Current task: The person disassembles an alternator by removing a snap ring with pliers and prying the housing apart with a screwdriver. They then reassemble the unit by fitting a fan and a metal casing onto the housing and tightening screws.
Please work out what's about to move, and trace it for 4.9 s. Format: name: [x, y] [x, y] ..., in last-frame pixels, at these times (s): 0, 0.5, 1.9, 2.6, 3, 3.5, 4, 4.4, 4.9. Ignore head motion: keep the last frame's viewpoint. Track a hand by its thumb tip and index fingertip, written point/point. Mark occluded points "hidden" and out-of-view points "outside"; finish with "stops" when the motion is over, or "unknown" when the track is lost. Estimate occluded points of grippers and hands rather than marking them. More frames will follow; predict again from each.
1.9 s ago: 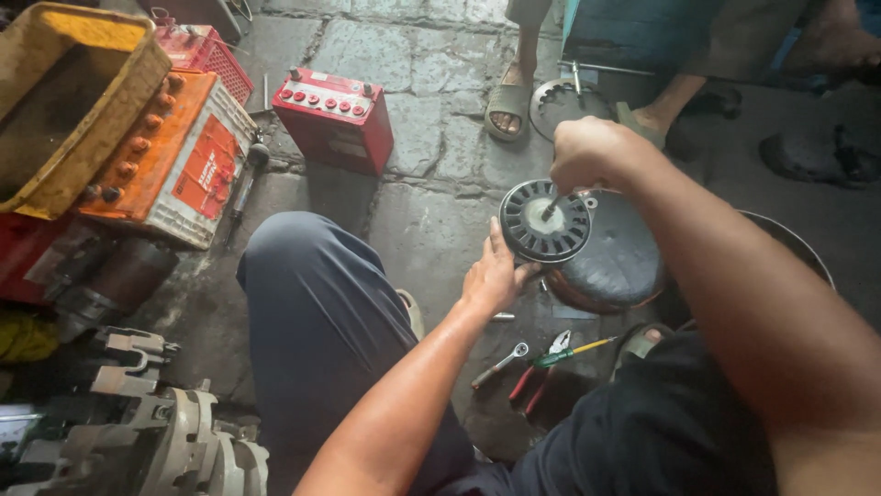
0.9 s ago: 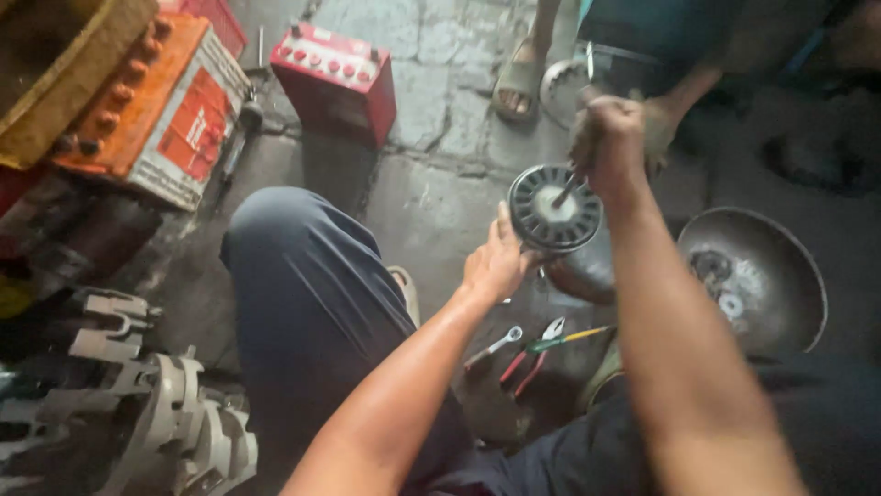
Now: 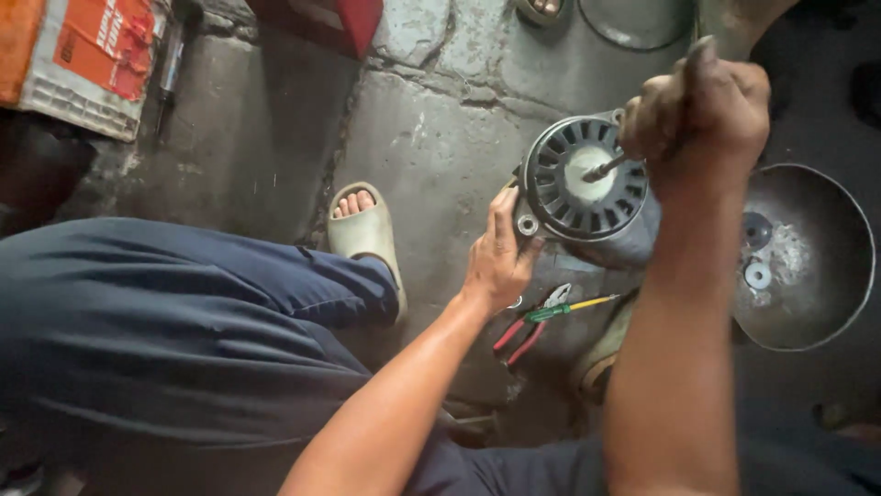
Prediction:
black slotted alternator fan: [588, 176] [566, 166] [558, 164] [560, 167] [556, 171] [547, 168] [553, 170] [549, 170] [537, 172]
silver alternator housing: [581, 189] [560, 178] [552, 177] [552, 179] [552, 183] [543, 181] [550, 182] [545, 180] [536, 183]
red and black screwdriver: [626, 157] [615, 145] [596, 145] [624, 122] [634, 132] [615, 134] [620, 137] [625, 138] [608, 123]
left hand: [540, 236]/[514, 185] [484, 169]/[499, 161] [472, 183]/[482, 189] [526, 218]/[485, 187] [535, 228]/[482, 188] stops
right hand: [719, 44]/[685, 136] [687, 69]/[667, 144] [658, 58]/[644, 128] [715, 45]/[665, 88] [746, 56]/[680, 102] [683, 73]/[623, 113] [687, 67]/[632, 133] [745, 72]/[644, 119] [662, 77]/[598, 122]

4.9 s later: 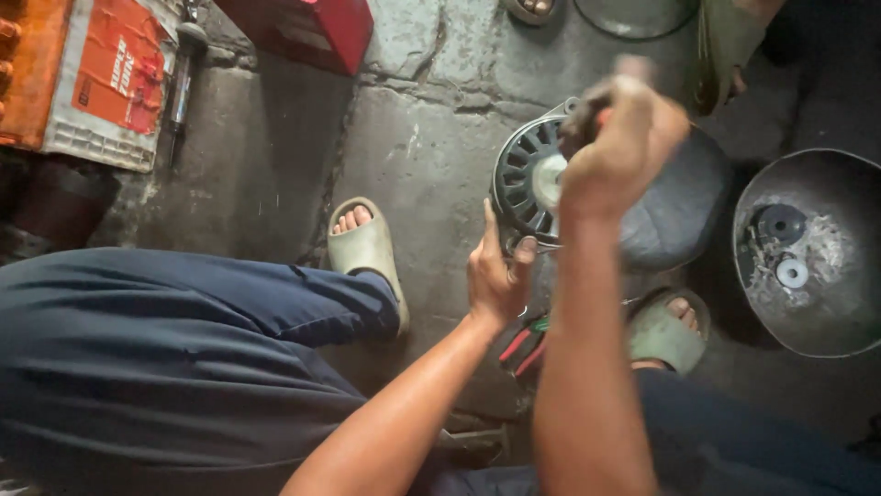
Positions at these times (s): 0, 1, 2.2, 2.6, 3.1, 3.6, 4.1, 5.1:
black slotted alternator fan: [535, 178] [564, 177] [582, 158] [589, 165] [587, 165] [583, 163] [586, 153] [429, 190]
silver alternator housing: [531, 190] [560, 191] [577, 175] stops
red and black screwdriver: [592, 127] [775, 144] [653, 162] [636, 169] [646, 167] [646, 163] [682, 151] [715, 195]
left hand: [533, 239]/[486, 199] [576, 242]/[537, 114] [531, 187]/[515, 151] [536, 209]/[537, 139] [538, 186]/[532, 168] [547, 174]/[532, 177] [545, 166]/[531, 164] [432, 203]/[424, 217]
right hand: [642, 75]/[585, 125] outside/[741, 157] [617, 170]/[633, 151] [621, 188]/[638, 154] [622, 182]/[643, 140] [625, 172]/[636, 156] [649, 139]/[655, 147] [744, 93]/[725, 134]

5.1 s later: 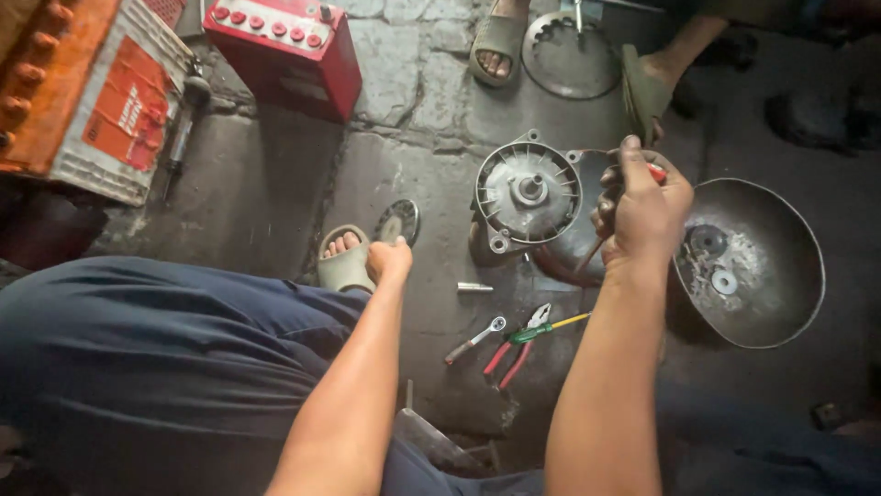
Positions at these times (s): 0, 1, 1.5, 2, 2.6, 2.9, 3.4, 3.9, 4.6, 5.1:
black slotted alternator fan: [396, 225] [421, 229] stops
silver alternator housing: [529, 194] [517, 199] [510, 197] [509, 197] [505, 196] [505, 198] [500, 205] [508, 207] stops
red and black screwdriver: [622, 209] [580, 175] [547, 172] [540, 171] [545, 163] [529, 173] [536, 190] [548, 195] [560, 195] [587, 202]
left hand: [399, 237]/[391, 250] [479, 187]/[476, 175] [473, 186]/[474, 176] [471, 187]/[472, 175] [471, 184]/[471, 173] [469, 185]/[471, 173] [468, 189]/[468, 178] [493, 184]/[486, 167] [492, 187]/[486, 174] [488, 187]/[484, 175]
right hand: [632, 136]/[623, 165] [659, 140]/[605, 174] [601, 129]/[567, 166] [587, 117]/[588, 168] [592, 102]/[561, 144] [568, 116]/[569, 170] [540, 191]/[573, 173] [611, 191]/[575, 188] [559, 193]/[597, 187] unknown

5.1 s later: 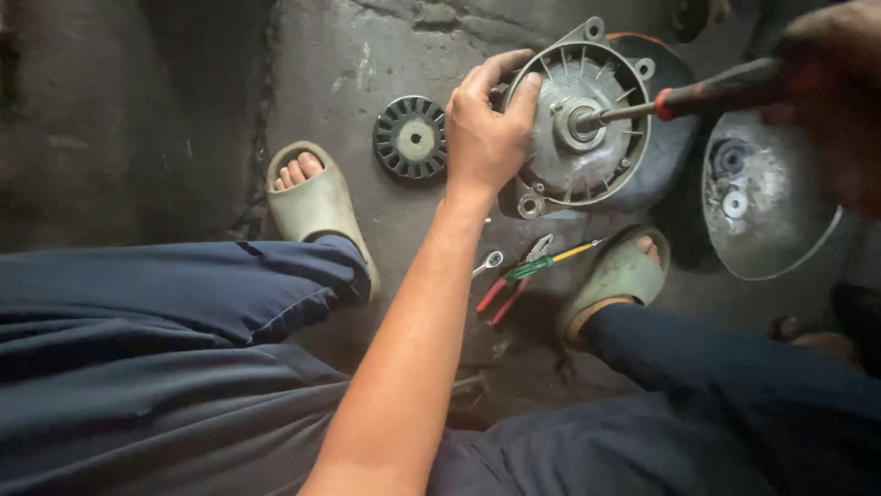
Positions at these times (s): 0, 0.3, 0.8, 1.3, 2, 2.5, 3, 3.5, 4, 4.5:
silver alternator housing: [577, 127] [581, 132] [642, 153] stops
red and black screwdriver: [677, 112] [687, 116] [652, 106] [636, 123] [686, 108] [709, 87] [709, 74] [696, 58] [713, 60] [697, 64]
left hand: [532, 80]/[523, 57] [526, 81]/[526, 62] [581, 51]/[569, 25] [626, 107]/[675, 43] [609, 4]/outside [541, 53]/[528, 1] unknown

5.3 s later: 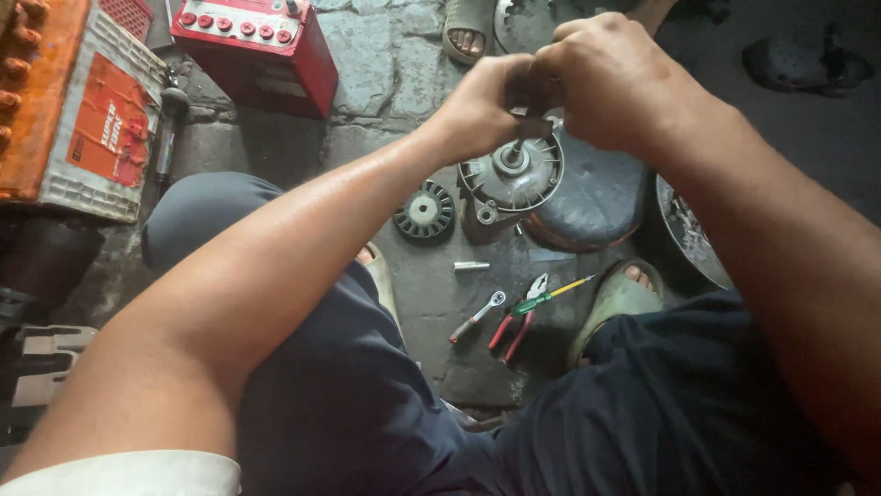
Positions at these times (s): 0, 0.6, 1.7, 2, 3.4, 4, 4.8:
left hand: [549, 131]/[556, 90] [550, 136]/[550, 81] [548, 133]/[551, 99] [557, 121]/[554, 101] [555, 136]/[560, 94] [553, 122]/[562, 92] [544, 119]/[554, 58]
right hand: [570, 99]/[546, 79] [543, 95]/[558, 81] [556, 78]/[534, 60] [536, 92]/[597, 84] [580, 113]/[547, 84] [539, 77]/[597, 75] [521, 97]/[566, 83]

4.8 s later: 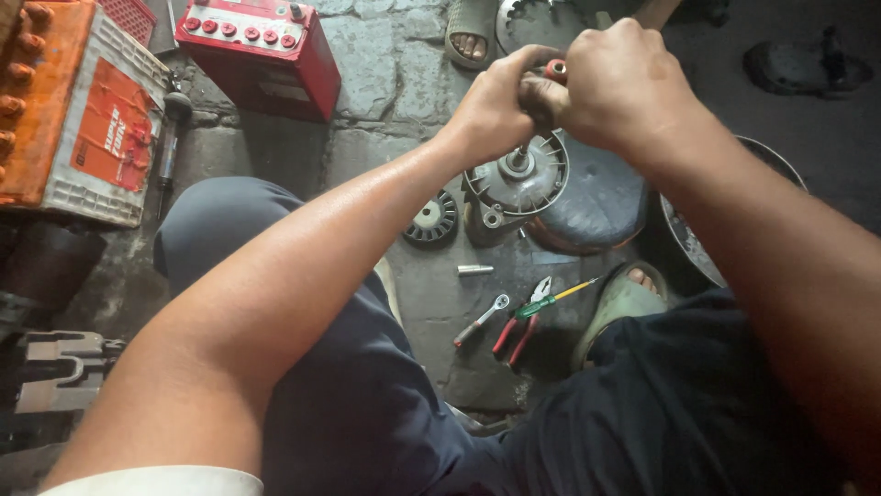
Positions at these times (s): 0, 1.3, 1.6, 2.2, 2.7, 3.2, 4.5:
left hand: [551, 118]/[561, 57] [563, 133]/[566, 113] [560, 128]/[561, 104] [562, 123]/[569, 94] [566, 130]/[575, 97] [564, 144]/[568, 92] [541, 130]/[557, 113]
right hand: [528, 96]/[573, 83] [560, 83]/[595, 83] [558, 121]/[534, 86] [570, 101]/[538, 79] [570, 103]/[560, 83] [556, 99]/[558, 83] [559, 122]/[560, 108]

